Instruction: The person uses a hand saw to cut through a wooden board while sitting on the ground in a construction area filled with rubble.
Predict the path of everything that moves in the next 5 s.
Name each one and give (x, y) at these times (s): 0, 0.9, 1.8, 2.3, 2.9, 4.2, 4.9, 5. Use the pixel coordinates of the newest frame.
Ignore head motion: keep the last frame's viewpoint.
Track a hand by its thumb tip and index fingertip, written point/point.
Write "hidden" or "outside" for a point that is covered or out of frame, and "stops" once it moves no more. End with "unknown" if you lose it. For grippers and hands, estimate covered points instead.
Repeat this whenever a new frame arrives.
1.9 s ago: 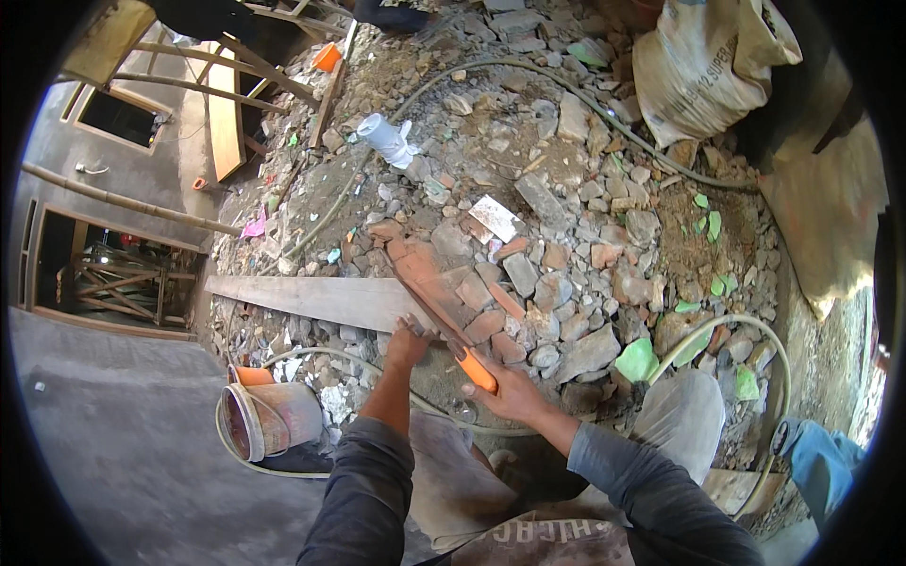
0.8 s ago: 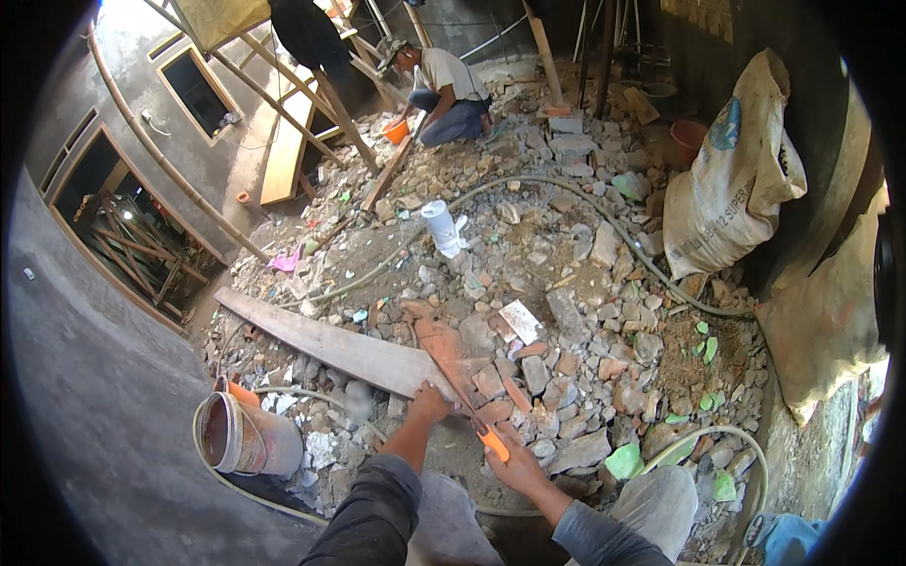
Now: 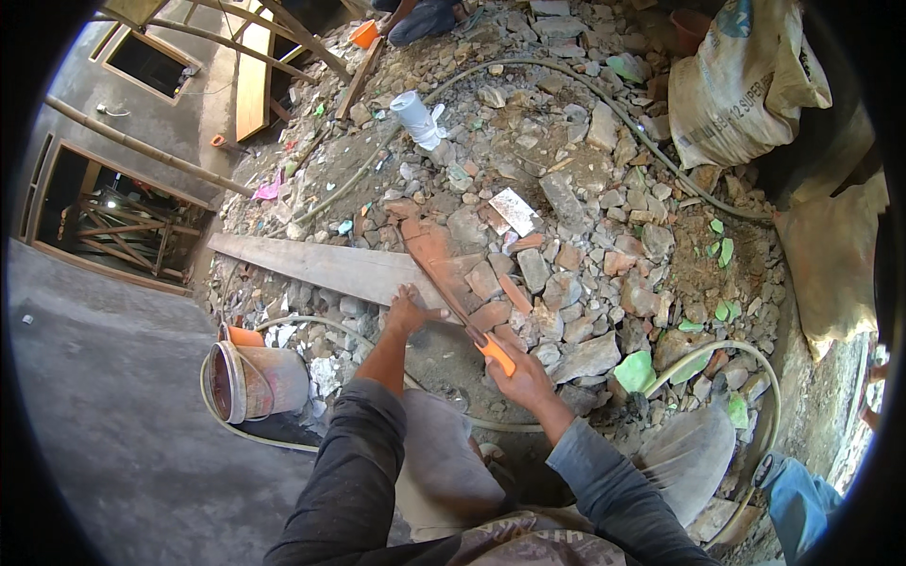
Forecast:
hand saw with orange handle: (466, 323) (465, 330) (451, 306) (445, 311) (445, 311) (471, 345) (492, 356) (463, 311)
left hand: (446, 318)/(407, 284) (442, 319)/(406, 289) (400, 296)/(400, 318) (405, 306)/(405, 323) (401, 295)/(398, 316) stops
right hand: (486, 361)/(493, 333) (495, 376)/(499, 349) (465, 368)/(485, 324) (500, 429)/(505, 415) (507, 404)/(517, 380) (508, 392)/(508, 357) (526, 401)/(525, 373) (493, 355)/(492, 331)

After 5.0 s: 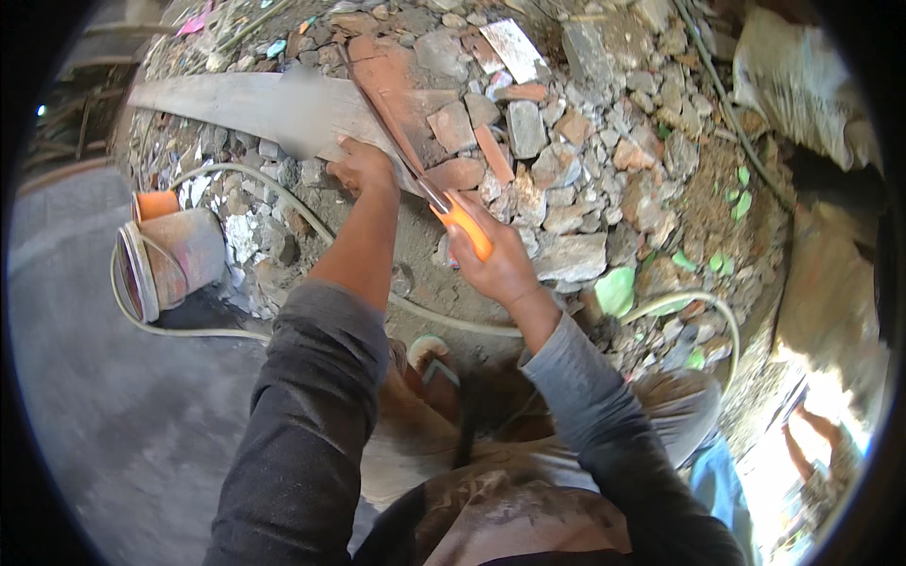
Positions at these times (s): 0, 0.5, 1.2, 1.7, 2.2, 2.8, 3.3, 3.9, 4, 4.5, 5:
hand saw with orange handle: (418, 177) (423, 185) (463, 279) (456, 268) (457, 267) (432, 218) (444, 230) (413, 180) (416, 198) (422, 210) (426, 218)
right hand: (459, 255)/(461, 217) (465, 261)/(467, 221) (502, 366)/(512, 326) (497, 371)/(514, 326) (497, 367)/(508, 323) (461, 281)/(465, 243) (474, 298)/(483, 256) (449, 256)/(454, 220) (454, 283)/(463, 245) (464, 307)/(473, 263) (464, 300)/(473, 259)

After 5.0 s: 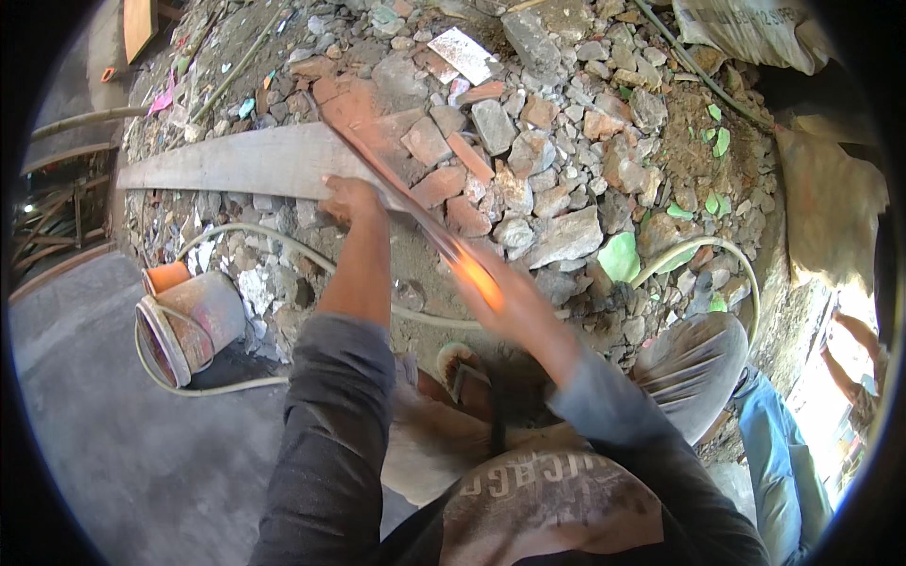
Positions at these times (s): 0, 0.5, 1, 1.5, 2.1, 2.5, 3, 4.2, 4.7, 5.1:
hand saw with orange handle: (426, 224) (421, 226) (424, 229) (434, 240) (391, 174) (374, 153) (372, 151) (415, 228) (431, 231) (392, 189)
left hand: (324, 178)/(328, 205) (325, 178)/(328, 206) (323, 178)/(328, 207) (324, 179)/(327, 206) (328, 173)/(333, 199) (336, 169)/(342, 194) (334, 172)/(341, 192) (317, 184)/(322, 206) stops
right hand: (476, 293)/(476, 252) (472, 296)/(471, 252) (471, 299)/(470, 256) (477, 307)/(477, 268) (422, 244)/(430, 192) (398, 205)/(410, 168) (397, 200)/(402, 170) (483, 309)/(481, 265) (496, 317)/(494, 281) (442, 259)/(446, 222)

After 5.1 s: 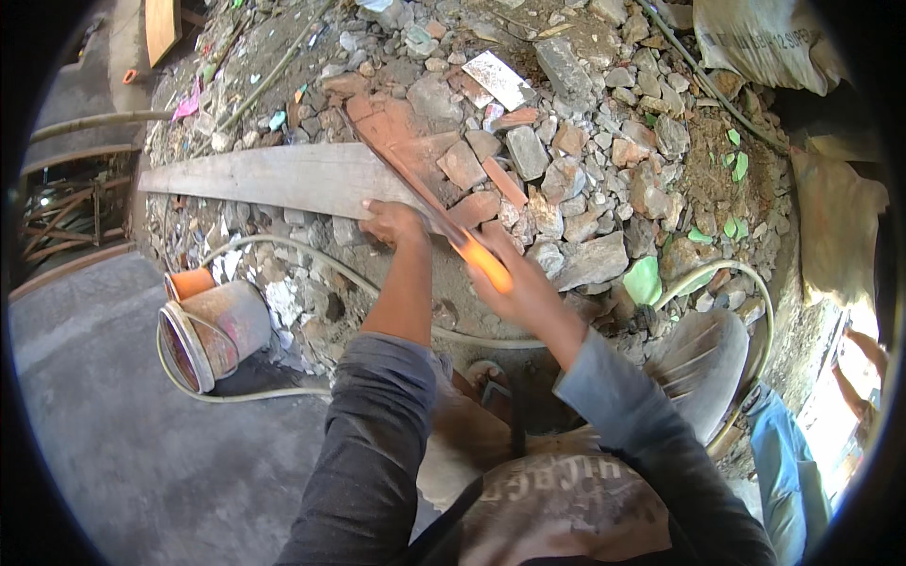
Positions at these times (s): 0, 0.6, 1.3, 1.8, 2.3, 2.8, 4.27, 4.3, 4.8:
hand saw with orange handle: (440, 215) (495, 262) (510, 274) (493, 255) (488, 266) (482, 266) (471, 245) (492, 273) (484, 270)
right hand: (486, 283)/(490, 248) (564, 326)/(562, 293) (550, 331)/(551, 297) (542, 318)/(542, 281) (537, 323)/(540, 290) (535, 331)/(540, 295) (523, 327)/(529, 292) (542, 349)/(548, 313) (549, 366)/(556, 333)

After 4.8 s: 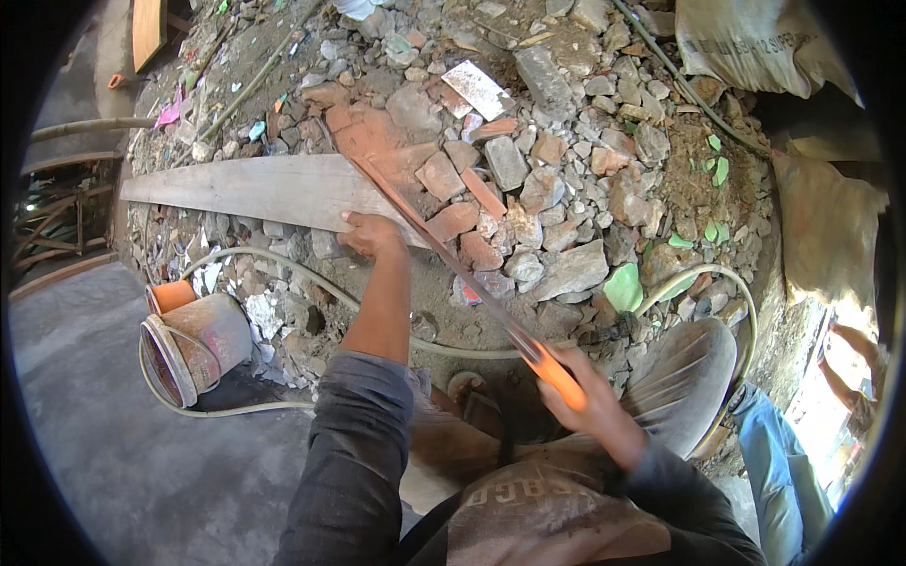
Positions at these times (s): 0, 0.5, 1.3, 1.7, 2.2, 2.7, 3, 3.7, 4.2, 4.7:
hand saw with orange handle: (469, 280) (480, 284) (407, 183) (418, 191) (422, 189) (422, 189) (495, 295) (437, 217) (449, 234) (457, 235)
left hand: (345, 213)/(348, 236) (348, 210)/(349, 234) (362, 202)/(364, 224) (363, 203)/(364, 227) (362, 202)/(364, 227) (361, 203)/(363, 226) (347, 207)/(349, 230) (351, 197)/(354, 220) stops
right hand: (534, 376)/(541, 343) (530, 367)/(534, 331) (436, 237)/(447, 212) (450, 248)/(456, 230) (455, 253)/(461, 231) (457, 255)/(464, 234) (545, 380)/(548, 344) (474, 279)/(481, 249) (500, 303)/(506, 269) (499, 309)/(505, 269)

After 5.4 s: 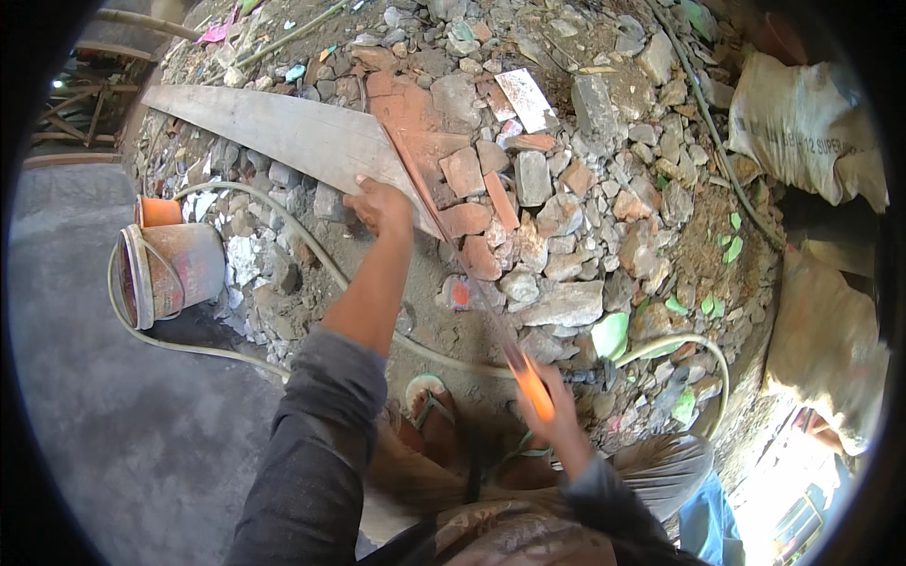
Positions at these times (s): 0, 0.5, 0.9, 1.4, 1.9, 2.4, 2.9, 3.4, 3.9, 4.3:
hand saw with orange handle: (478, 294) (467, 281) (442, 209) (446, 228) (413, 176) (428, 207) (448, 279) (456, 187) (428, 165) (426, 166)
right hand: (516, 383)/(530, 353) (504, 369)/(517, 340) (468, 288)/(481, 258) (477, 308)/(490, 278) (420, 252)/(450, 199) (464, 283)/(489, 239) (505, 408)/(535, 328) (458, 267)/(483, 228) (438, 250)/(463, 220) (445, 244)/(473, 211)

